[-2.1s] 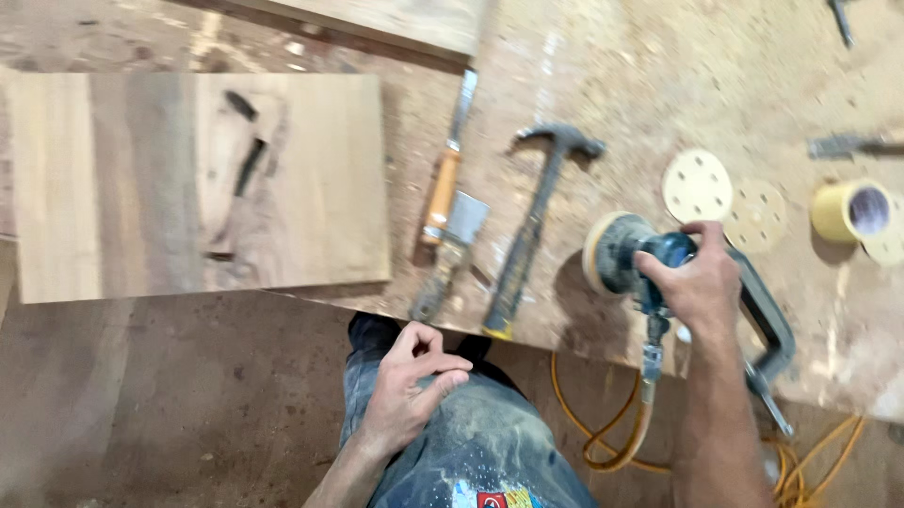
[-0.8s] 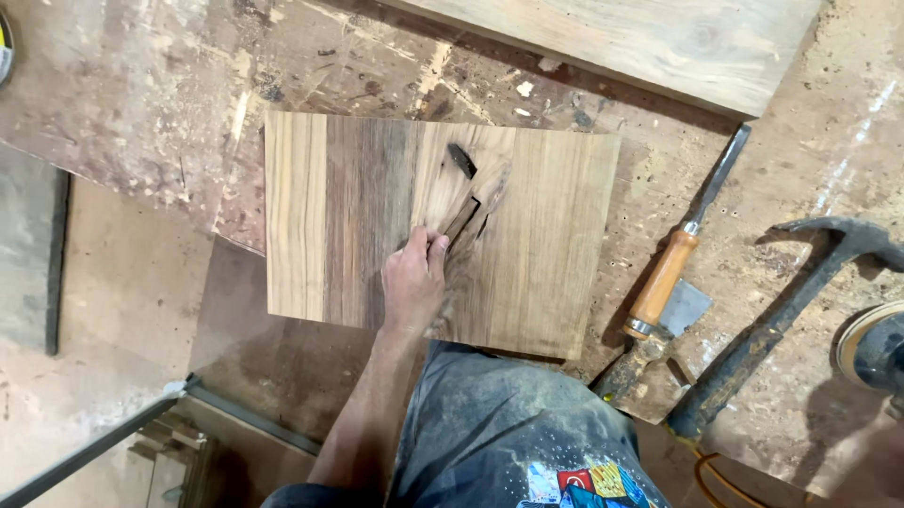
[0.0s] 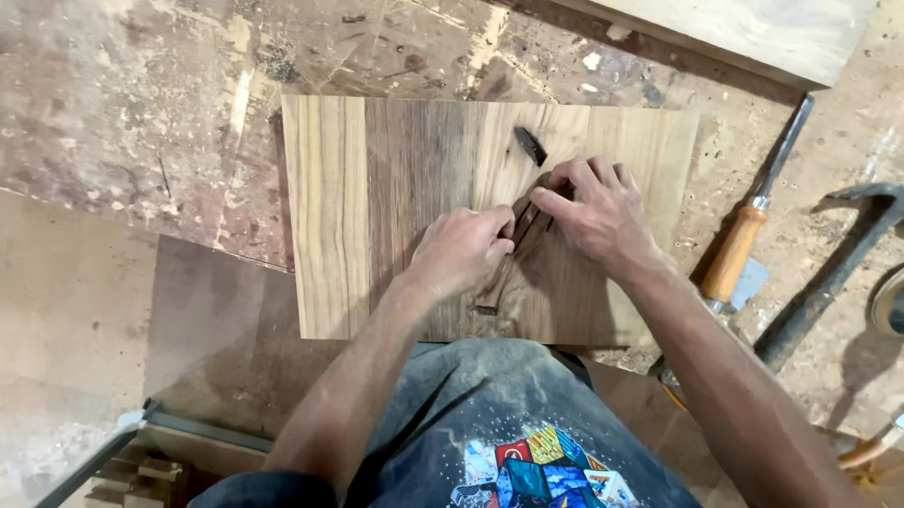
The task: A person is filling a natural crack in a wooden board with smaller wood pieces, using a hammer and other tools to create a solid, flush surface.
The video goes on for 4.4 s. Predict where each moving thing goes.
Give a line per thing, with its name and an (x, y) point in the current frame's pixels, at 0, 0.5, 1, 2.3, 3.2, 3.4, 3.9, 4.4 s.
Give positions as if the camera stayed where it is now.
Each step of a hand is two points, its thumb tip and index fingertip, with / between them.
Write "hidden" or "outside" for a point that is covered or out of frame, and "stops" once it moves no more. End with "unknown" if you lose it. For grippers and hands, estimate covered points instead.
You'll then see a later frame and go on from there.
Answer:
thin wood filler strip: (525, 226) (530, 211) (530, 203) (530, 201) (531, 202) (530, 214) (533, 224) (531, 222)
left hand: (508, 249)/(502, 244) (508, 244)/(519, 224) (508, 232)/(515, 227) (532, 201)/(569, 108) (530, 212)/(573, 108) (507, 236)/(566, 138) (510, 245)/(570, 148) (515, 243)/(563, 141)
right hand: (547, 197)/(544, 200) (545, 205)/(556, 182) (506, 235)/(554, 187) (508, 233)/(529, 210) (513, 240)/(536, 232) (520, 250)/(533, 246) (503, 253)/(525, 249) (499, 246)/(524, 254)

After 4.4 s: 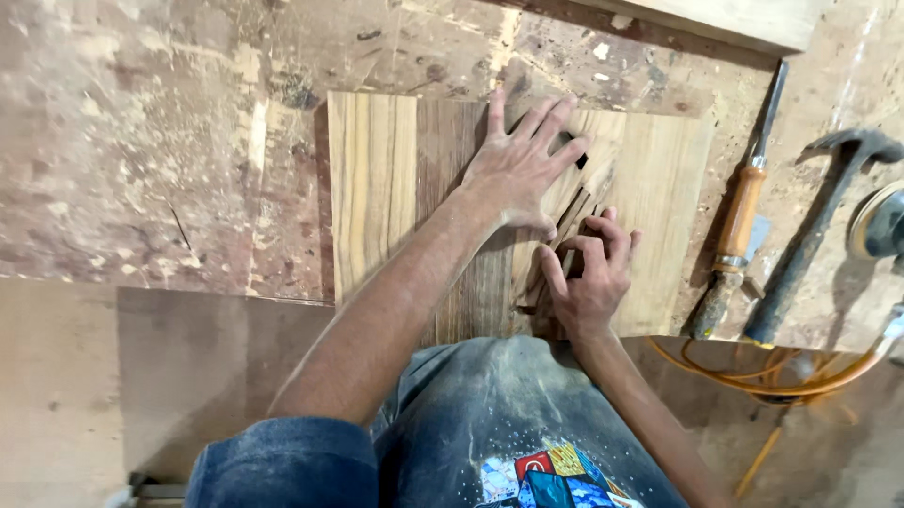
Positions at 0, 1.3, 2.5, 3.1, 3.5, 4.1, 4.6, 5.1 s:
thin wood filler strip: (569, 217) (566, 215) (578, 206) (571, 203) (584, 195) (570, 206) (560, 208) (559, 206)
claw hammer: (809, 237) (809, 237) (809, 237) (809, 237) (809, 237) (832, 229) (575, 344) (566, 348)
left hand: (554, 239)/(588, 136) (557, 161)/(577, 136) (554, 257)/(558, 233) (536, 253)/(554, 232) (557, 241)/(568, 221) (580, 205)/(614, 81) (577, 199)/(604, 86) (576, 202)/(597, 98)
right hand: (543, 245)/(567, 249) (526, 251)/(563, 246) (580, 215)/(584, 190) (555, 222)/(585, 176) (581, 230)/(617, 186) (801, 270)/(834, 260) (585, 409)/(595, 373) (585, 382)/(599, 348)

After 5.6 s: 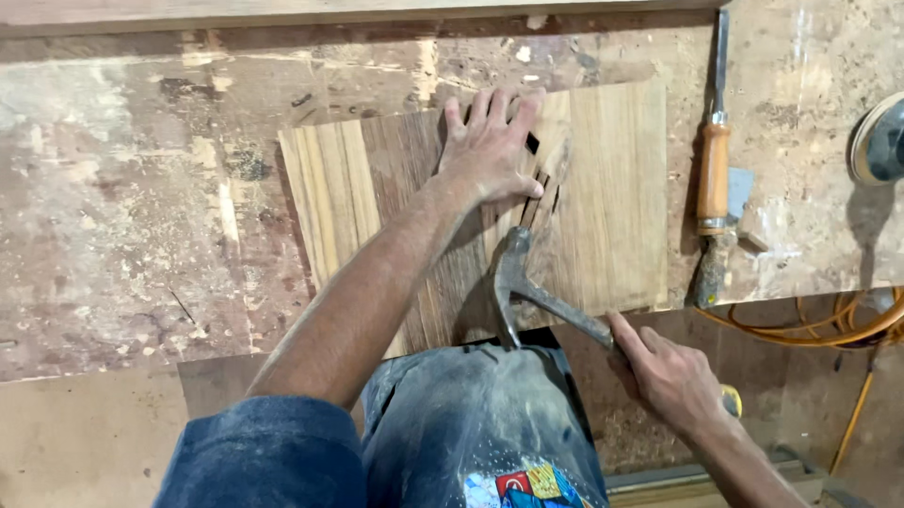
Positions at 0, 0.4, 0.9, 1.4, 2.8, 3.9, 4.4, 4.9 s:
claw hammer: (579, 322) (581, 333) (580, 333) (599, 324) (687, 329) (627, 249) (598, 334) (595, 325)
left hand: (544, 198)/(539, 96) (543, 203)/(540, 100) (544, 202)/(541, 100) (540, 203)/(540, 98) (547, 237)/(539, 208) (532, 241)/(538, 229) (535, 223)/(551, 117) (543, 206)/(550, 117)
right hand: (612, 354)/(610, 314) (618, 364)/(617, 328) (613, 376)/(609, 331) (611, 383)/(611, 345) (664, 393)/(698, 350) (635, 316)/(642, 260) (634, 376)/(623, 346) (629, 369)/(617, 343)

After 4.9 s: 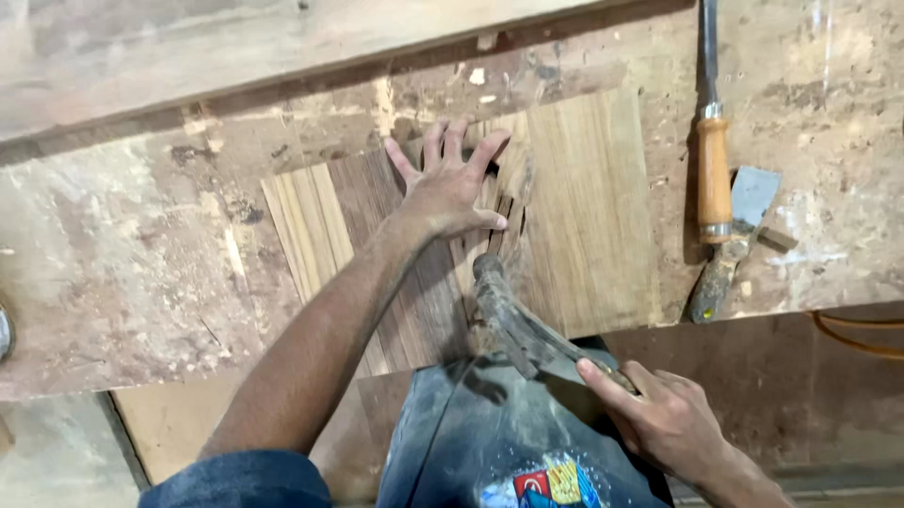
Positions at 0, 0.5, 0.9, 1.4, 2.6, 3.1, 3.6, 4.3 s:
claw hammer: (565, 347) (559, 327) (555, 341) (552, 353) (885, 107) outside stops
left hand: (507, 230)/(508, 139) (514, 223)/(488, 116) (511, 220)/(489, 122) (516, 209)/(486, 107) (499, 278)/(488, 238) (478, 263)/(501, 234) (507, 238)/(509, 171) (510, 233)/(507, 125)
right hand: (608, 391)/(586, 367) (604, 376)/(577, 340) (602, 382)/(575, 357) (592, 410)/(574, 376) (858, 178)/outside (874, 179)/outside (498, 268)/(538, 236) (476, 270)/(527, 232)

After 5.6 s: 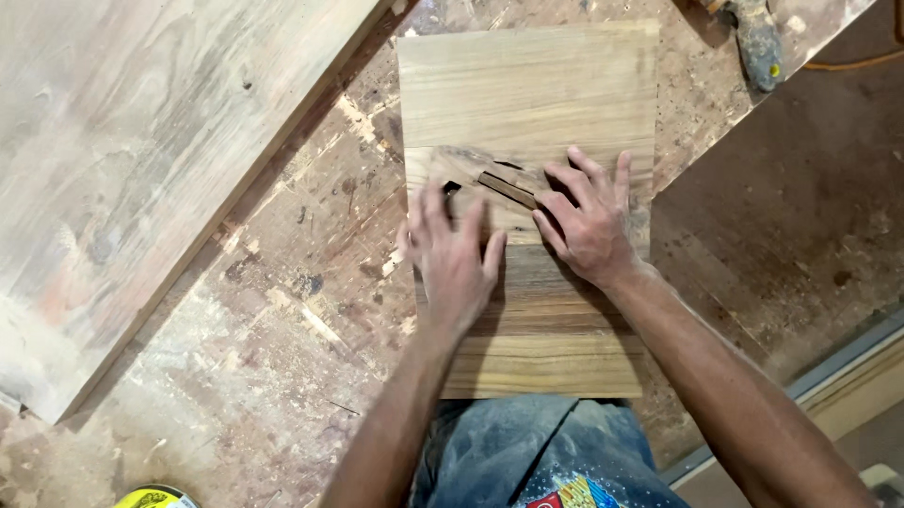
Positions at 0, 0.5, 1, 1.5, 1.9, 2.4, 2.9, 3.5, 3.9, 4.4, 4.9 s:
thin wood filler strip: (507, 190) (522, 188) (522, 198) (509, 185) (510, 183) (523, 184) (524, 197) (517, 190) (522, 186) (513, 187) (512, 186)
left hand: (505, 230)/(483, 189) (518, 191)/(513, 178) (511, 195)/(505, 177) (486, 180)/(484, 169) (502, 184)/(499, 176) (512, 174)/(506, 173) (511, 168)/(499, 184) (507, 164)/(504, 175) (503, 197)/(510, 176) (501, 202)/(505, 185) (499, 204)/(505, 186)
right hand: (530, 209)/(535, 196) (530, 203)/(538, 192) (536, 207)/(544, 201) (534, 201)/(532, 193) (529, 197)/(522, 189) (542, 202)/(546, 195) (545, 201)/(543, 209) (538, 199)/(528, 204) (542, 191)/(536, 193) stops

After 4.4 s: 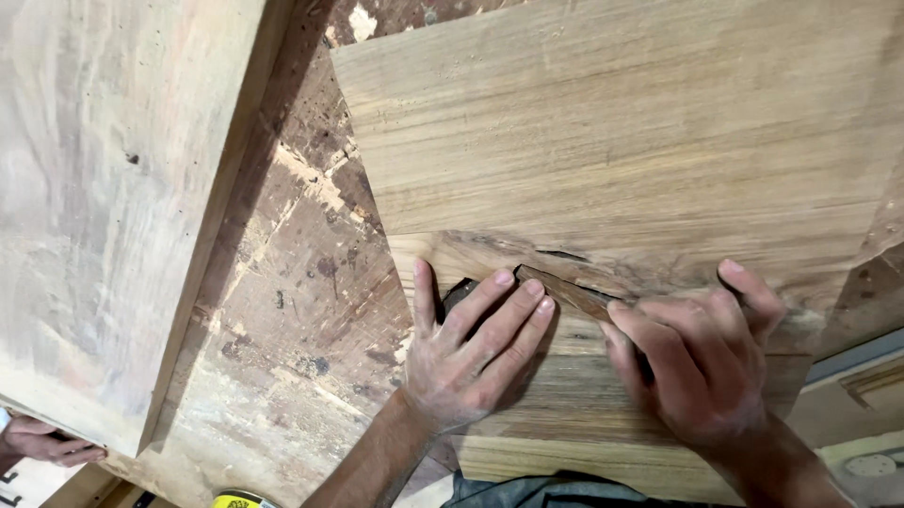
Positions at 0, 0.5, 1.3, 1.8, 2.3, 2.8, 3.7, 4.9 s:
striped wooden board with crack: (600, 294) (600, 294) (600, 294) (600, 294) (603, 301) (597, 332) outside outside
thin wood filler strip: (568, 292) (566, 287) (573, 299) (578, 304) (567, 284) (580, 269) hidden (417, 421)
left hand: (547, 327)/(554, 304) (545, 329)/(554, 295) (549, 346)/(563, 303) (549, 358)/(560, 309) (529, 323)/(534, 282) (608, 272)/(566, 146) (537, 357)/(537, 317) (426, 419)/(416, 401)
right hand: (615, 316)/(619, 314) (617, 313)/(606, 310) (610, 332)/(687, 281) (604, 329)/(691, 274) (597, 322)/(715, 231) (661, 383)/(731, 313) (869, 415)/outside outside

